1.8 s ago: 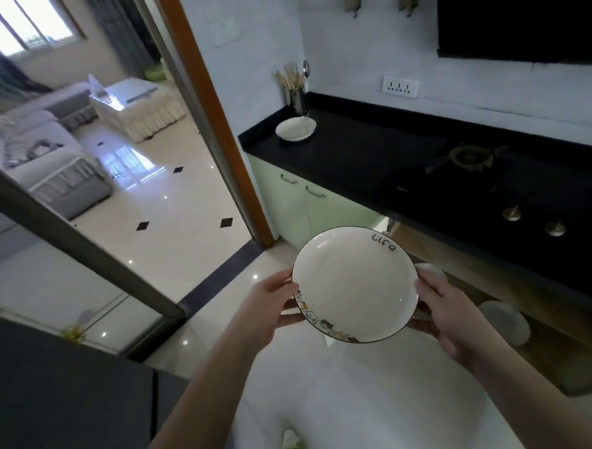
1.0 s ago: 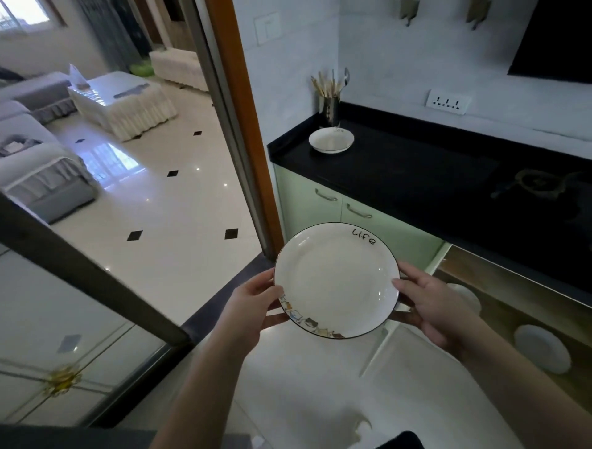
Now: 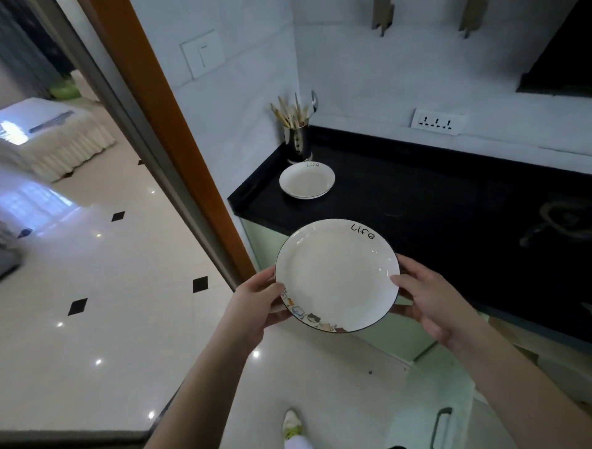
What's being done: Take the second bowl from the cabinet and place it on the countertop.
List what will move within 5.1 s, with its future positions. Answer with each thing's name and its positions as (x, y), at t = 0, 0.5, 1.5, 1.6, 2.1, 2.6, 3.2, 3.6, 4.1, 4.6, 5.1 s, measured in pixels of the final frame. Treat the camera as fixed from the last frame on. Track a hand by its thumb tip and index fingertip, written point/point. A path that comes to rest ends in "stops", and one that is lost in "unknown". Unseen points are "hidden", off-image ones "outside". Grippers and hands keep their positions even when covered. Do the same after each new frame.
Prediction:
white Life bowl with cartoon rim: (338, 275) (333, 227) (390, 198) (391, 198) (393, 205) (393, 209) (394, 209) (393, 204) stops
left hand: (285, 288)/(288, 268) (294, 222)/(300, 209) (361, 197)/(360, 190) (363, 197)/(361, 191) (366, 200)/(363, 195) (366, 204)/(363, 199) (366, 203)/(362, 197) (355, 192)/(359, 192) (357, 201)/(360, 186) (316, 194)/(323, 182) (344, 218)/(364, 204)
right hand: (388, 279)/(378, 255) (372, 245)/(368, 223) (421, 204)/(423, 192) (421, 204)/(423, 191) (423, 214)/(425, 206) (424, 218)/(427, 213) (424, 217)/(429, 216) (428, 207)/(429, 209) (398, 198)/(409, 187) (354, 207)/(370, 197) (370, 254)/(401, 248)

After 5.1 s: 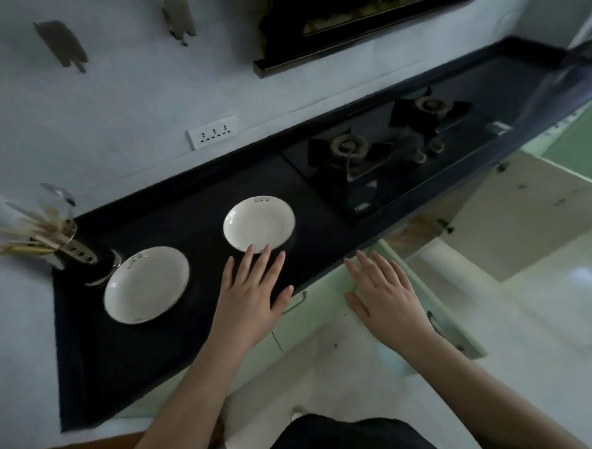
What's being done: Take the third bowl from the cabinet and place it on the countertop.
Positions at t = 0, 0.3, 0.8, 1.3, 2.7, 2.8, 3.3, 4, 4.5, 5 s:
left hand: (290, 286)/(280, 253) (408, 297)/(399, 256) outside outside outside outside (559, 191)/(533, 169) (530, 191)/(498, 185) (527, 225)/(493, 215) (470, 231)/(443, 226)
right hand: (347, 291)/(349, 258) (476, 333)/(481, 298) outside outside outside outside (576, 180)/(560, 161) (543, 165)/(513, 155) (546, 203)/(514, 192) (468, 217)/(448, 207)

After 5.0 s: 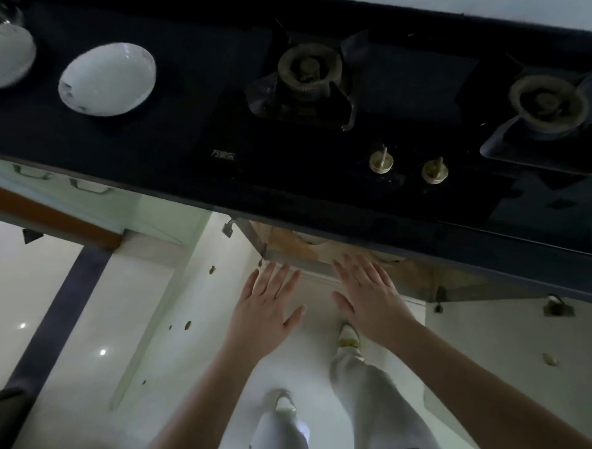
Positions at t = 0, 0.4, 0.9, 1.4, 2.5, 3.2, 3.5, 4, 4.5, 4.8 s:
white Life bowl with cartoon rim: (312, 238) (312, 238) (312, 238) (312, 238) (312, 238) (310, 244) (309, 245) (314, 248) (314, 262) (314, 280)
left hand: (303, 305)/(297, 268) (308, 284)/(301, 266) (306, 264)/(305, 248) (310, 256)/(308, 240) (283, 231)/(279, 230) (285, 232)/(291, 235) (284, 231)/(294, 237) (290, 235)/(298, 238) (294, 256)/(296, 255) (294, 284)/(291, 269)
right hand: (333, 291)/(336, 256) (327, 274)/(326, 250) (329, 256)/(325, 240) (324, 252)/(321, 235) (329, 243)/(334, 235) (338, 232)/(331, 239) (337, 234)/(328, 241) (335, 248)/(333, 245) (337, 264)/(337, 259) (342, 282)/(342, 276)

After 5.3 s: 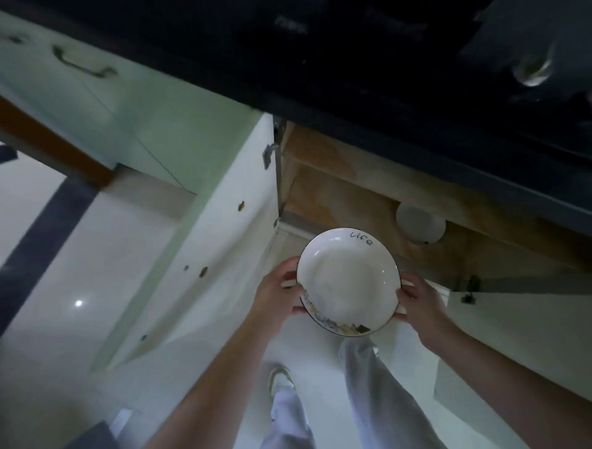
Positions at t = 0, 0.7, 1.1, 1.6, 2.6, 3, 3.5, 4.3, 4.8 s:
white Life bowl with cartoon rim: (349, 282) hidden hidden hidden hidden hidden hidden outside outside
left hand: (306, 286)/(310, 260) outside/(321, 412) unknown
right hand: (396, 288)/(392, 273) outside unknown

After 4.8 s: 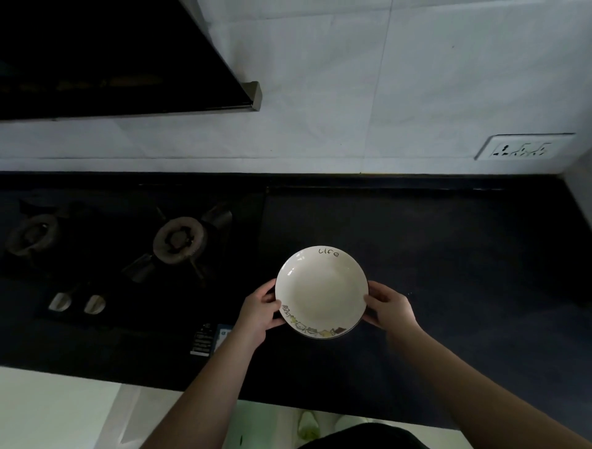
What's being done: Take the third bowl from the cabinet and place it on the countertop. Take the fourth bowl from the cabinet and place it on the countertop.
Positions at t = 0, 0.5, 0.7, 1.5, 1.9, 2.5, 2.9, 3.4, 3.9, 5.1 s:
left hand: (281, 303)/(276, 278) (282, 301)/(277, 277) (282, 297)/(274, 276) (246, 360)/(228, 335) outside/(154, 448) outside unknown
right hand: (363, 297)/(360, 283) (365, 296)/(361, 282) (365, 290)/(363, 281) (318, 321)/(313, 292) (248, 391)/(246, 353) outside outside unknown

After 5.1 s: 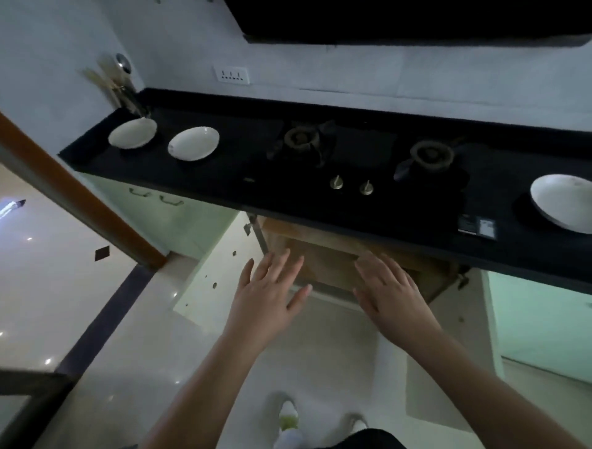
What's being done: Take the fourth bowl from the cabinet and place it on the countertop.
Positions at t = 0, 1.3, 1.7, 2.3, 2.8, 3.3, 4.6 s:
white Life bowl with cartoon rim: (375, 270) (375, 270) (375, 270) (375, 270) (375, 270) (374, 272) (354, 286)
left hand: (307, 284)/(299, 254) (345, 279)/(347, 268) (349, 289)/(348, 281) (359, 280)/(362, 271) (354, 256)/(354, 259) (351, 257)/(359, 264) (334, 285)/(338, 275)
right hand: (356, 289)/(358, 260) (368, 280)/(374, 267) (375, 283)/(379, 273) (376, 284)/(379, 275) (401, 273)/(397, 273) (404, 275)/(395, 275) (371, 292)/(370, 286)

